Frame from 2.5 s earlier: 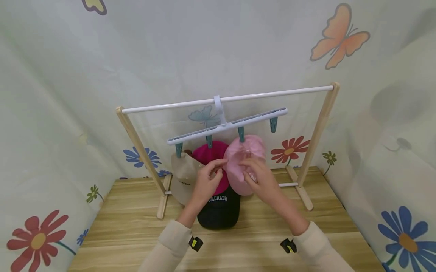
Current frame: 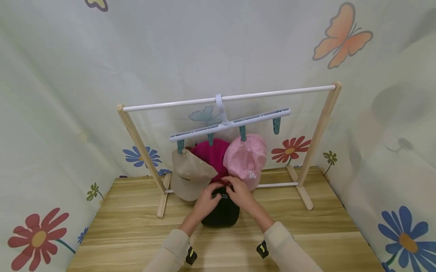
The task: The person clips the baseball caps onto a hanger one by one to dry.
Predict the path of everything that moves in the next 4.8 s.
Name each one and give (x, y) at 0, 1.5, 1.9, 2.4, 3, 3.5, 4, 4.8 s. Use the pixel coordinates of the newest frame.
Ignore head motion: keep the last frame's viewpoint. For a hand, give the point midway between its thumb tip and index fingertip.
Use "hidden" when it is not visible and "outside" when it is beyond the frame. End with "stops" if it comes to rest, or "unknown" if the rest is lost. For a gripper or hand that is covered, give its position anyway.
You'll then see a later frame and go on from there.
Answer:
black COLORADO baseball cap: (223, 207) (221, 200) (217, 203) (218, 211) (229, 231) stops
left hand: (225, 188) (215, 187) (210, 187) (211, 187) (215, 187) (221, 195) stops
right hand: (228, 181) (232, 174) (230, 178) (237, 190) (244, 206) (238, 202) (232, 200) (229, 194)

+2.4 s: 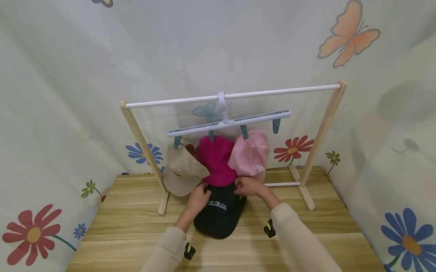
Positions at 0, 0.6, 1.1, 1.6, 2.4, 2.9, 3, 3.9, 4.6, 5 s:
black COLORADO baseball cap: (220, 210) (230, 230) (230, 230) (230, 231) (227, 229) (227, 233) (228, 235) (228, 232) (227, 227) (230, 225)
left hand: (212, 185) (217, 185) (223, 193) (226, 197) (226, 195) (226, 198) (227, 199) (227, 197) (228, 192) (231, 190)
right hand: (239, 189) (246, 205) (240, 201) (233, 199) (231, 193) (230, 199) (230, 201) (232, 200) (231, 196) (233, 194)

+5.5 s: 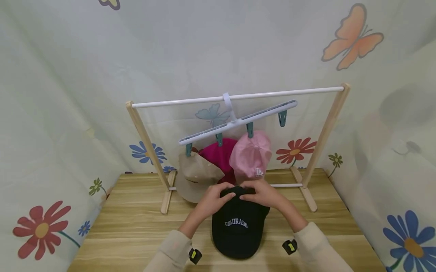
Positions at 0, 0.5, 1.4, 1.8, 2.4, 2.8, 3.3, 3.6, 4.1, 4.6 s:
black COLORADO baseball cap: (238, 223) (245, 222) (249, 214) (250, 215) (256, 215) (260, 217) (262, 216) (269, 215) (273, 215) (276, 212)
left hand: (239, 190) (243, 188) (247, 189) (249, 189) (255, 187) (259, 189) (262, 189) (265, 189) (269, 187) (273, 185)
right hand: (241, 193) (246, 191) (257, 191) (257, 192) (259, 189) (262, 189) (266, 189) (269, 187) (274, 185) (278, 183)

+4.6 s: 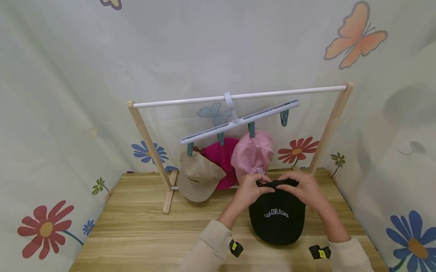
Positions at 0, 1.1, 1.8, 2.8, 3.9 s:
black COLORADO baseball cap: (277, 212) (281, 208) (285, 206) (285, 204) (285, 202)
left hand: (274, 185) (279, 179) (280, 177) (280, 175) (281, 173)
right hand: (280, 183) (285, 178) (287, 175) (287, 173) (288, 170)

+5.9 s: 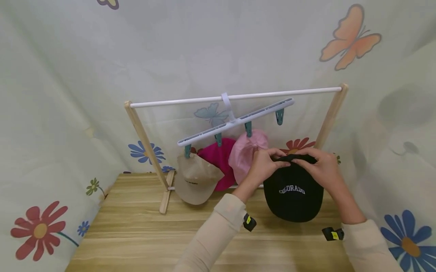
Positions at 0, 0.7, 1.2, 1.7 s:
black COLORADO baseball cap: (294, 189) (299, 182) (300, 183) (298, 187)
left hand: (289, 158) (287, 139) (278, 123) (287, 117)
right hand: (297, 157) (308, 150) (309, 151) (306, 153)

